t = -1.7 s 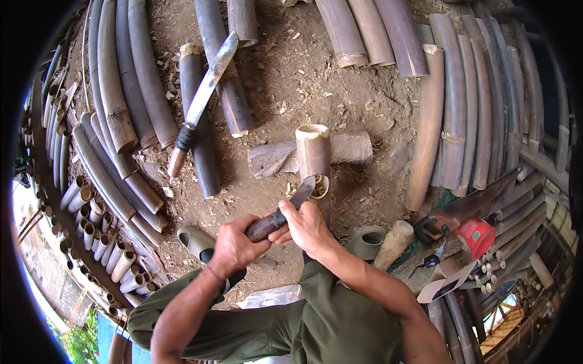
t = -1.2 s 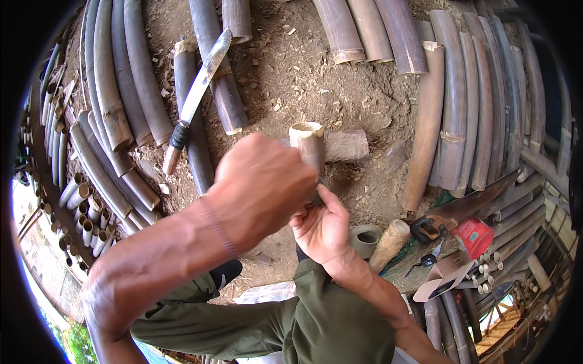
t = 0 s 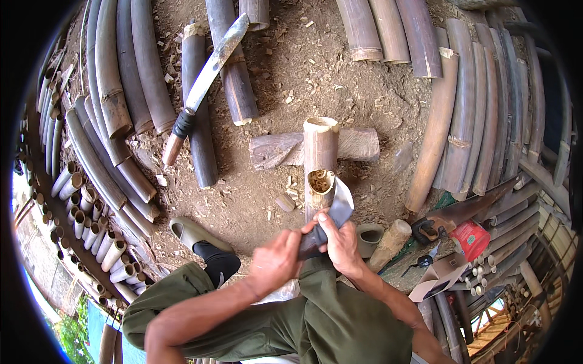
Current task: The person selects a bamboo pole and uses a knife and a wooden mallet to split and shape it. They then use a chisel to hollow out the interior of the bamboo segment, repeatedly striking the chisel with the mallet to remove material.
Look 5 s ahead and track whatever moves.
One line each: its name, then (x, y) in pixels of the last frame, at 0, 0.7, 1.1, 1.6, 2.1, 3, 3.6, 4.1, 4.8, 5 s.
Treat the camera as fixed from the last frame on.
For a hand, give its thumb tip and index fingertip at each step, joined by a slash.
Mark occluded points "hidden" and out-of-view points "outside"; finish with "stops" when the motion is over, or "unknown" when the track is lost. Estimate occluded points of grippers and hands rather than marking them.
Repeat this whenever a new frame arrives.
curved carving knife with dark handle: (326, 223) (319, 231) (311, 225) (359, 233) (351, 216) (324, 218) (356, 185) (354, 209) (294, 196) (324, 195)
left hand: (301, 256)/(296, 239) (274, 243)/(279, 229) (283, 256)/(286, 235) (350, 269)/(346, 235) (347, 201)/(365, 195) (326, 204)/(320, 212) (327, 179)/(346, 177) (351, 276)/(346, 230) (254, 211)/(251, 195) (299, 187)/(292, 187)
right hand: (320, 214)/(313, 217) (316, 225)/(304, 221) (311, 215)/(302, 221) (340, 243)/(343, 228) (369, 229)/(362, 202) (321, 236)/(328, 205) (350, 200)/(355, 198) (346, 215)/(352, 214) (313, 183)/(292, 183) (339, 181)/(320, 176)

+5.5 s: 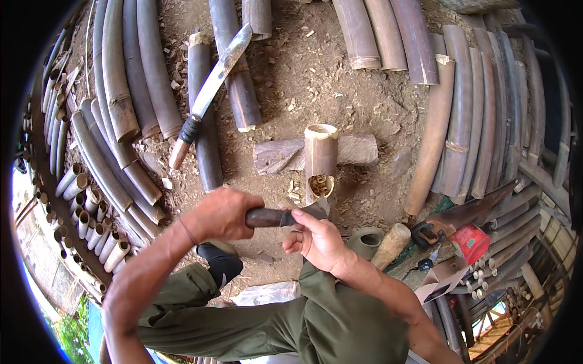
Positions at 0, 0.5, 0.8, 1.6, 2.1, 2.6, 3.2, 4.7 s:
curved carving knife with dark handle: (286, 217) (327, 226) (307, 223) (299, 211) (415, 193) (380, 184) (395, 179) (351, 234)
left hand: (247, 228)/(253, 217) (327, 255)/(318, 241) (296, 255)/(291, 240) (269, 211)/(260, 210) (376, 196)/(363, 152) (340, 198)/(319, 176) (339, 196)/(324, 173) (337, 200)/(325, 175)
right hand: (301, 209)/(285, 217) (326, 208)/(324, 220) (302, 216)/(300, 231) (331, 199)/(304, 200) (403, 207)/(413, 183) (367, 187)/(378, 178) (402, 166)/(400, 171) (336, 256)/(333, 251)

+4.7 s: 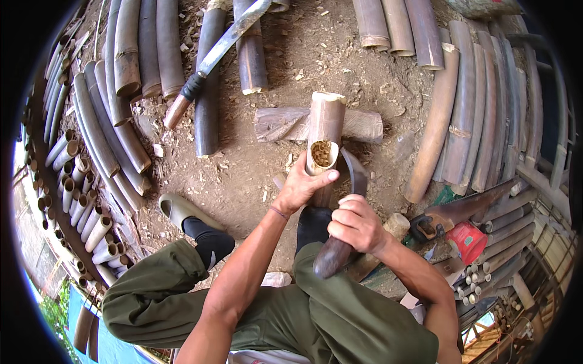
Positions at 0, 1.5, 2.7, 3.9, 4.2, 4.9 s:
curved carving knife with dark handle: (351, 214) (356, 150) (367, 165) (343, 202) stops
machete with wrapped wooden handle: (210, 60) (210, 60) (221, 70) (218, 88) (217, 93) (217, 93)
short dark bamboo pole with trimmed end: (250, 34) (250, 34) (250, 34) (220, 122) (214, 119) (401, 266)
left hand: (339, 174)/(325, 152) (342, 157)/(323, 154) (230, 129)/(214, 129) (69, 135)/(151, 87) unknown
right hand: (335, 235)/(333, 228) (367, 144)/(378, 133) (364, 177)/(354, 173) (245, 284)/(235, 211) (276, 236)/(284, 195) (392, 272)/(419, 251)

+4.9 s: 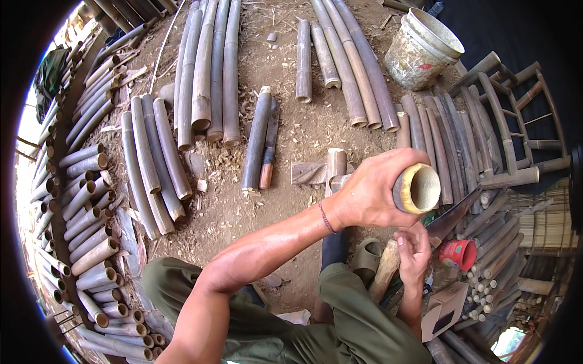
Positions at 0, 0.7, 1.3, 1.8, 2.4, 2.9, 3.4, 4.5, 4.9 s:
short dark bamboo pole with trimmed end: (396, 188) (377, 194) (372, 197) (371, 198) (392, 203) (407, 208) (399, 211) (388, 199) (390, 201)
club-shaped wooden mallet: (384, 273) (384, 273) (384, 273) (384, 273) (386, 267) (458, 227) (465, 233) (430, 235) (446, 244)
left hand: (417, 214)/(427, 166) (424, 229)/(435, 186) (419, 237)/(431, 198) (414, 239)/(426, 202) (403, 251)/(429, 203) (416, 230)/(434, 206) (413, 236)/(429, 211) (402, 224)/(428, 205) (391, 229)/(411, 199)
right hand: (399, 239)/(411, 219) (522, 263)/(532, 194) (518, 253)/(511, 154) (408, 174)/(418, 139) (370, 285)/(390, 285) (416, 282)/(461, 257) (417, 308)/(453, 268) (401, 296)/(419, 263) (410, 286)/(430, 261)

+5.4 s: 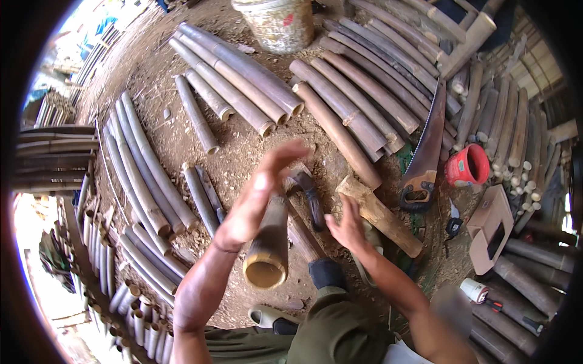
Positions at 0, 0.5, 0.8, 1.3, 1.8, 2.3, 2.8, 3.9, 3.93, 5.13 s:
curved carving knife with dark handle: (312, 196) (328, 210) (308, 220) (340, 226) (302, 228) (352, 167) hidden hidden hidden (321, 196)
short dark bamboo pole with trimmed end: (271, 232) (271, 232) (278, 231) (276, 236) (276, 236) (276, 236) (277, 236) (283, 222) (284, 221) (192, 167)
left hand: (258, 176)/(302, 142) (138, 228)/(206, 155) (183, 292)/(255, 186) (104, 253)/(152, 153) (119, 248)/(159, 204) (275, 257)/(264, 206) (314, 219)/(296, 199) (314, 210)/(292, 193) (315, 212)/(295, 195) (231, 203)/(215, 203)
right hand: (328, 216)/(344, 193) (320, 211)/(316, 202) (303, 206)/(302, 215) (334, 224)/(328, 215) (317, 237)/(313, 218) (338, 190)/(349, 168) (294, 262)/(287, 213) (293, 248)/(283, 210) (294, 247)/(283, 208) (330, 238)/(330, 207)

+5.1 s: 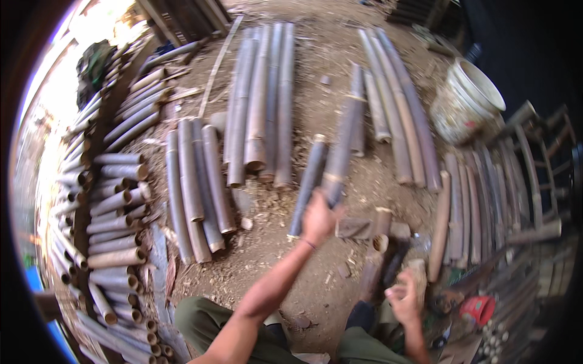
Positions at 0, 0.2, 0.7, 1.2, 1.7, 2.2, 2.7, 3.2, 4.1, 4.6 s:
curved carving knife with dark handle: (396, 259) (396, 259) (396, 259) (396, 259) (396, 259) (396, 259) (396, 259) (399, 252) (405, 277) (395, 284)
short dark bamboo pole with trimmed end: (342, 150) (294, 142) (307, 148) stops
black tape measure with green tape: (439, 343) (439, 343) (439, 343) (439, 343) (439, 340) (436, 335) (389, 330) (362, 283) (361, 298) (360, 298)
left hand: (346, 209)/(326, 193) (297, 183)/(281, 164) (355, 286)/(344, 286) (339, 283)/(334, 279) (324, 277)/(318, 276) (408, 332)/(406, 316) (376, 329)/(378, 310) (359, 278)/(355, 270) (357, 302)/(355, 290) (358, 302)/(355, 292)
right hand: (392, 293)/(409, 271) (368, 341)/(377, 333) (353, 324)/(359, 316) (345, 343)/(350, 333) (425, 335)/(441, 339) (420, 338)/(443, 327) (389, 320)/(385, 313) (384, 260)/(404, 249) (401, 283)/(400, 274) (387, 282)/(388, 279)

